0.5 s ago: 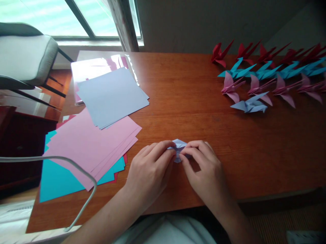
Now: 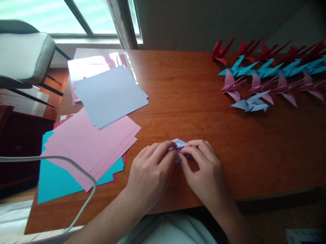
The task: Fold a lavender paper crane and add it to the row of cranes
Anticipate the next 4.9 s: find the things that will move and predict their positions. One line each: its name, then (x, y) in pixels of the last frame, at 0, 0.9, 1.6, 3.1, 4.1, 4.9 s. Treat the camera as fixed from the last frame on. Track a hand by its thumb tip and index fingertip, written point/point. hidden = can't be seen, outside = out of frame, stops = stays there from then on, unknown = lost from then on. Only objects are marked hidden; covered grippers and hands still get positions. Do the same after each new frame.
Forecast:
lavender folded paper: (178, 148) (179, 147) (179, 147) (177, 148) (188, 148) (189, 150)
left hand: (175, 156)/(177, 154) (175, 155)/(176, 153) (177, 156)/(178, 153) (170, 177)/(179, 168) (183, 159)/(180, 150) (185, 157)/(186, 155)
right hand: (184, 153)/(181, 157) (185, 153)/(183, 158) (187, 154)/(181, 154) (193, 151)/(189, 153) (194, 154)/(195, 157) (196, 158)/(192, 157)

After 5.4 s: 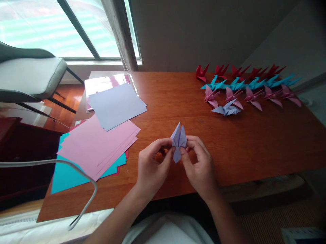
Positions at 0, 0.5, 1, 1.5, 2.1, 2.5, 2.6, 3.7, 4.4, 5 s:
left hand: (174, 149)/(175, 146) (177, 149)/(174, 138) (176, 147)/(175, 147) (178, 148)/(178, 151) (160, 149)/(164, 143) (167, 160)/(177, 147) (168, 160)/(177, 148) (171, 156)/(174, 154) (169, 154)/(175, 151) (172, 150)/(174, 149)
right hand: (183, 149)/(179, 148) (183, 149)/(179, 146) (180, 150)/(182, 142) (183, 148)/(186, 142) (189, 147)/(181, 148) (180, 153)/(173, 155) (181, 154)/(173, 154) (183, 153)/(177, 155) (180, 150)/(179, 152) (180, 148)/(179, 151)

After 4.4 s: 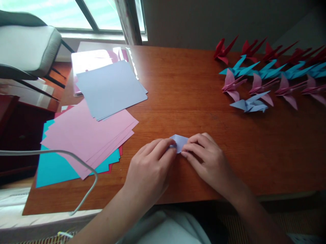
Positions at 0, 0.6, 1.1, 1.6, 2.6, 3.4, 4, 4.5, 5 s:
left hand: (170, 156)/(177, 152) (175, 151)/(176, 149) (174, 151)/(177, 148) (175, 150)/(177, 149) (176, 149)/(177, 150) (174, 150)/(176, 149) (174, 152)/(174, 151) (170, 150)/(170, 151) (164, 152)/(165, 152)
right hand: (184, 151)/(182, 154) (184, 149)/(182, 152) (185, 149)/(184, 151) (187, 150)/(183, 152) (184, 148)/(184, 152) (191, 148)/(185, 148) (185, 147)/(184, 148) stops

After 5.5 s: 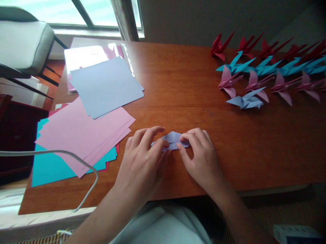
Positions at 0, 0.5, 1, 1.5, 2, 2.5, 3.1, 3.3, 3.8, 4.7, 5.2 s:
left hand: (165, 148)/(167, 147) (171, 144)/(172, 138) (166, 146)/(171, 140) (163, 148)/(165, 150) (163, 150)/(162, 150) (168, 144)/(171, 139) (163, 144)/(169, 139) (159, 148)/(167, 141) (182, 186)/(176, 148) (160, 157)/(165, 137) (170, 148)/(174, 128)
right hand: (180, 144)/(181, 144) (181, 143)/(181, 143) (182, 144)/(180, 144) (181, 144)/(181, 144) (181, 143)/(180, 143) (181, 143)/(180, 144) (180, 143)/(181, 144) (180, 144)/(180, 144) (180, 144)/(180, 144) (195, 142)/(192, 144) (200, 140)/(194, 138)

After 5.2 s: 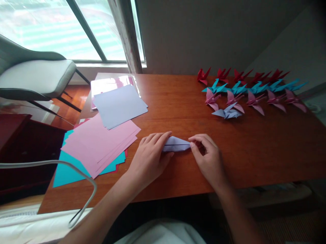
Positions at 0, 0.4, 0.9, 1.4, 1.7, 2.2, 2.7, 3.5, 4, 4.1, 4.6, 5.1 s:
left hand: (170, 151)/(172, 135) (171, 150)/(174, 137) (171, 148)/(175, 138) (169, 147)/(173, 138) (169, 147)/(173, 137) (172, 149)/(174, 138) (171, 148)/(174, 137) (167, 147)/(171, 136) (166, 145)/(170, 137) (165, 145)/(169, 141) (167, 147)/(172, 143) (176, 152)/(179, 146)
right hand: (193, 144)/(189, 142) (185, 146)/(183, 141) (181, 147)/(179, 140) (181, 147)/(179, 139) (183, 147)/(180, 140) (180, 148)/(179, 141) (181, 148)/(178, 141) (184, 147)/(181, 140) (183, 147)/(181, 138) (182, 148)/(180, 136) (183, 147)/(180, 136) (177, 152)/(180, 143)

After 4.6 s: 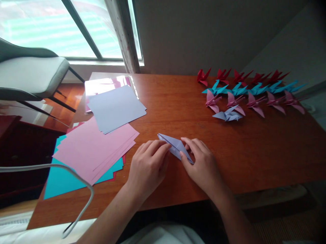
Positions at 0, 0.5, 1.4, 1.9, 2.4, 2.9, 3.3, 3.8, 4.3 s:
left hand: (167, 153)/(172, 148) (177, 158)/(179, 151) (169, 158)/(178, 150) (171, 163)/(174, 156) (168, 158)/(171, 155) (166, 155)/(169, 154) (167, 153)/(169, 154) stops
right hand: (183, 152)/(180, 140) (178, 157)/(180, 147) (181, 156)/(177, 154) (180, 157)/(176, 155) (177, 153)/(175, 156) (178, 152)/(176, 154) (179, 152)/(177, 154) stops

